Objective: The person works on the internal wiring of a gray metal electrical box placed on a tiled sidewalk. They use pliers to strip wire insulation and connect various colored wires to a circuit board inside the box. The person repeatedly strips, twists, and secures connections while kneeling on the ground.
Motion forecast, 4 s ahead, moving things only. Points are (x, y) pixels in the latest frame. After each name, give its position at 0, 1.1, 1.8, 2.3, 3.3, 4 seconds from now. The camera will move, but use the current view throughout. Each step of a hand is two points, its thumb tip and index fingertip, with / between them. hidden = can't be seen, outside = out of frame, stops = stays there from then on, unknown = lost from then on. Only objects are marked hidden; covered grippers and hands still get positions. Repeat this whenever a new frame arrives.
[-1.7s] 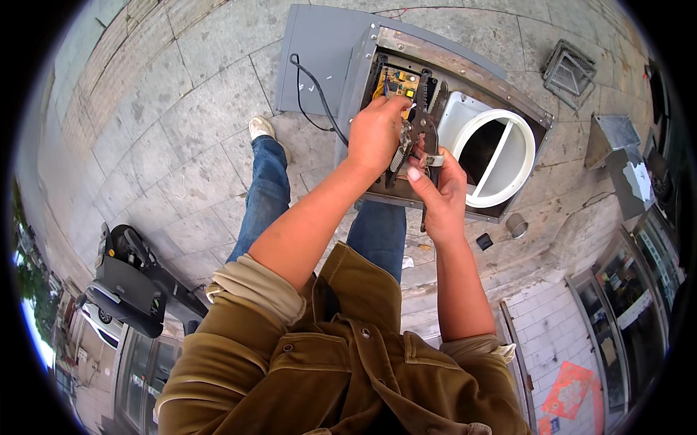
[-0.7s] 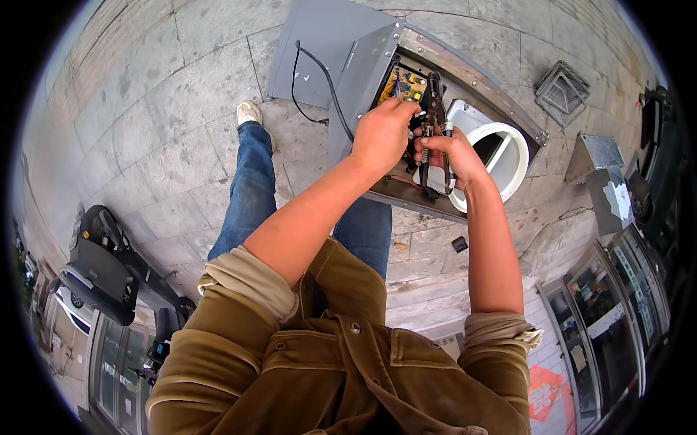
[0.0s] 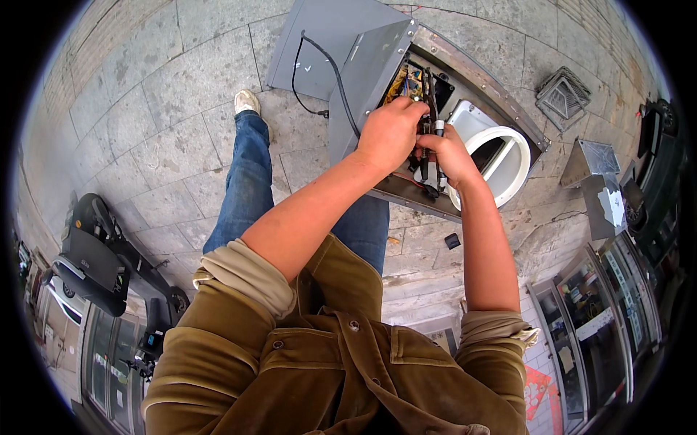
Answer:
wire stripper pliers: (431, 125) (449, 187) (418, 203) (416, 203) (416, 202) (410, 201)
yellow wire: hidden (392, 99) (392, 99) (392, 99) (376, 66) hidden
left hand: (411, 121)/(423, 112) (373, 124)/(381, 100) (376, 111)/(389, 111) (346, 139)/(350, 127) (369, 46)/(372, 48) (389, 96)/(408, 99)
right hand: (416, 139)/(414, 139) (430, 201)/(426, 174) (402, 216)/(397, 193) (397, 219)/(393, 196) (398, 218)/(394, 195) (392, 220)/(390, 195)

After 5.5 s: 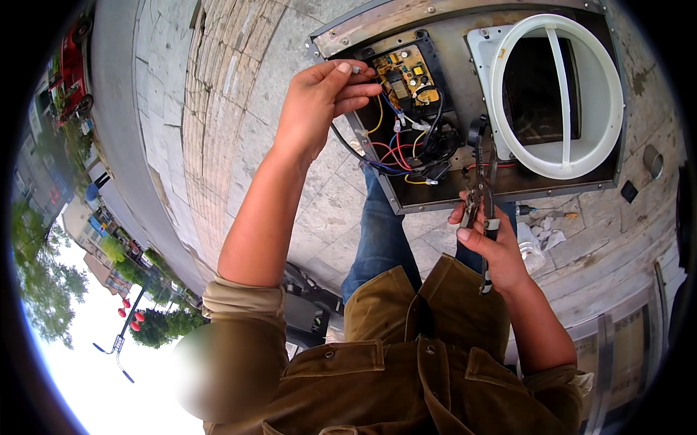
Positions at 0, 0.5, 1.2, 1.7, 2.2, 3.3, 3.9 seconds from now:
wire stripper pliers: (480, 201) (482, 200) (394, 138) (375, 119) (377, 126) (384, 134) (381, 136)
brown wire: (377, 76) (363, 71) (373, 82) hidden hidden (379, 92) (377, 92)
small white wire cap: (356, 70) (342, 68) (357, 82) (362, 82) (362, 88) (366, 99) (364, 99)
left hand: (346, 62)/(361, 66) (335, 71)/(337, 63) (348, 82)/(356, 76) (351, 83)/(358, 77) (351, 86)/(359, 81) (354, 101)/(358, 96) (351, 105)/(355, 95)
right hand: (457, 233)/(459, 201) (457, 237)/(455, 201) (389, 150)/(373, 172) (370, 121)/(357, 145) (363, 125)/(363, 147) (369, 135)/(370, 157) (368, 134)/(375, 155)

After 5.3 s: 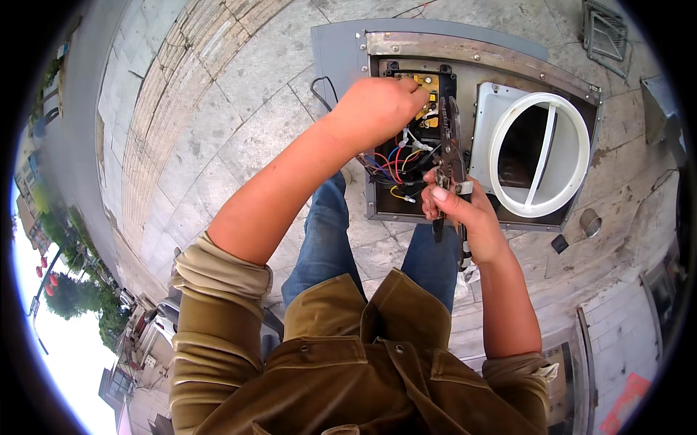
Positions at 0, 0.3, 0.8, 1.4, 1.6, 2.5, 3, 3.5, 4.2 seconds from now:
wire stripper pliers: (452, 169) (452, 148) (449, 138) (450, 137) (450, 139) (452, 140) (442, 248) (402, 262) (411, 199)
left hand: (401, 110)/(409, 103) (430, 90)/(431, 85) (429, 93)/(422, 84) (430, 94)/(424, 81) unknown
right hand: (433, 191)/(427, 180) (439, 147)/(438, 164) (435, 146)/(444, 155) (435, 152)/(445, 151) (434, 151)/(444, 151) (434, 146)/(447, 153) (419, 268)/(441, 246) (403, 289)/(420, 262) (391, 241)/(407, 183)

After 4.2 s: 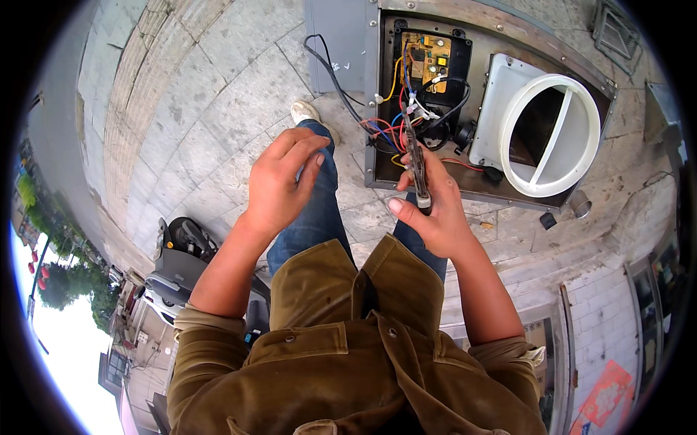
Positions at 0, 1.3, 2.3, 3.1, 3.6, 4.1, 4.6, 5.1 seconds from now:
wire stripper pliers: (417, 169) (473, 189) (474, 157) stops
brown wire: (408, 65) (408, 65) (408, 65) (430, 55) (421, 50) (418, 53) (410, 48) (409, 48)
blue wire: (408, 84) (408, 84) (409, 76) (406, 96) (392, 86) (378, 76) (374, 73) (374, 71)
left hand: (314, 154)/(322, 143) (387, 155)/(394, 149) (397, 114)/(392, 103) (412, 69)/(424, 58) (406, 64)/(411, 59) (413, 50)/(420, 44) (404, 44)/(410, 39) (403, 44)/(411, 40)
right hand: (393, 213)/(411, 150) (441, 207)/(492, 173) (420, 115)/(415, 95) (434, 91)/(426, 82) (423, 60)/(417, 53) (406, 55)/(403, 53) (402, 56)/(399, 53) (398, 54)/(398, 51)

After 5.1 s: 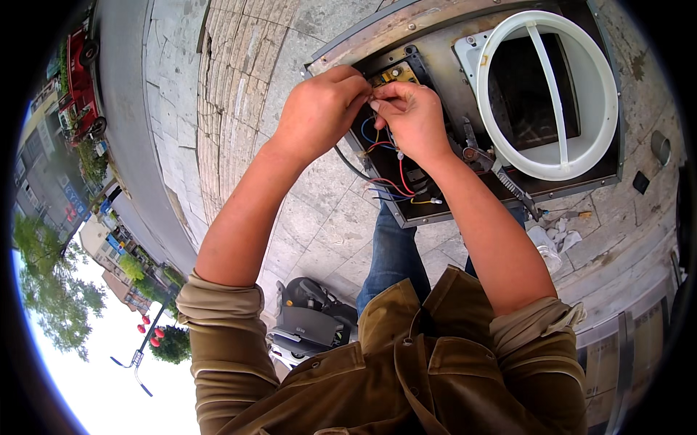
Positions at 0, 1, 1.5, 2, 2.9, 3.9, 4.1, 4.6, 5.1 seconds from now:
brown wire: (374, 95) (375, 102) (381, 109) (380, 95) (380, 94) (378, 101) stops
left hand: (361, 98)/(365, 90) (365, 106)/(361, 101) (375, 105)/(376, 112) (363, 110)/(369, 102) (354, 104)/(370, 97) (371, 106)/(368, 107) (366, 107)/(364, 112) (373, 98)/(365, 107) (361, 112)/(366, 98)
right hand: (371, 104)/(372, 101) (372, 108)/(371, 105) (388, 110)/(383, 103) (382, 107)/(381, 99) stops

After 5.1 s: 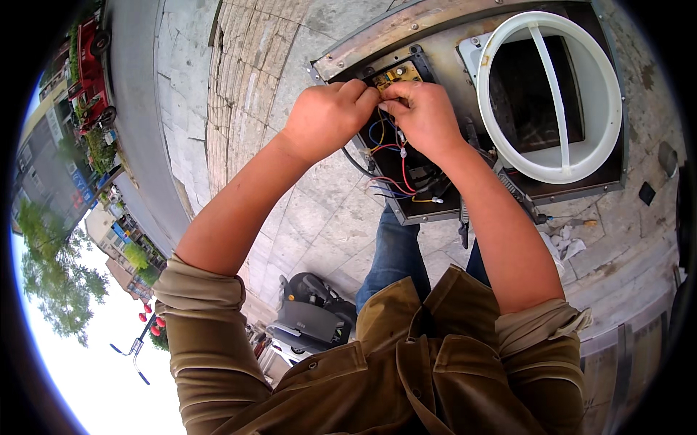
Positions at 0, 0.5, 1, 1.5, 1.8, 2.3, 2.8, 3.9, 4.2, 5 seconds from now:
brown wire: (381, 96) (381, 95) (387, 94) (384, 94) (379, 98) (385, 94) (377, 97) (400, 87) hidden hidden
blue wire: (371, 128) (373, 127) (372, 129) (372, 128) (372, 127) (372, 126) (372, 126) (410, 116) (448, 113) (464, 121)
left hand: (366, 108)/(371, 95) (360, 89)/(364, 84) (378, 103)/(370, 103) (361, 109)/(370, 97) (370, 101)/(367, 103) (356, 105)/(367, 96) (363, 92)/(363, 106) (293, 120)/(289, 114) (388, 143)/(386, 136) (400, 125)/(398, 124)
right hand: (384, 102)/(386, 98) (382, 103)/(383, 100) (381, 105)/(382, 102) (382, 103)/(383, 97) (378, 104)/(380, 100) (381, 102)/(381, 98) (376, 103)/(377, 100) (405, 93)/(406, 84) (438, 90)/(437, 79) (457, 100)/(454, 83)

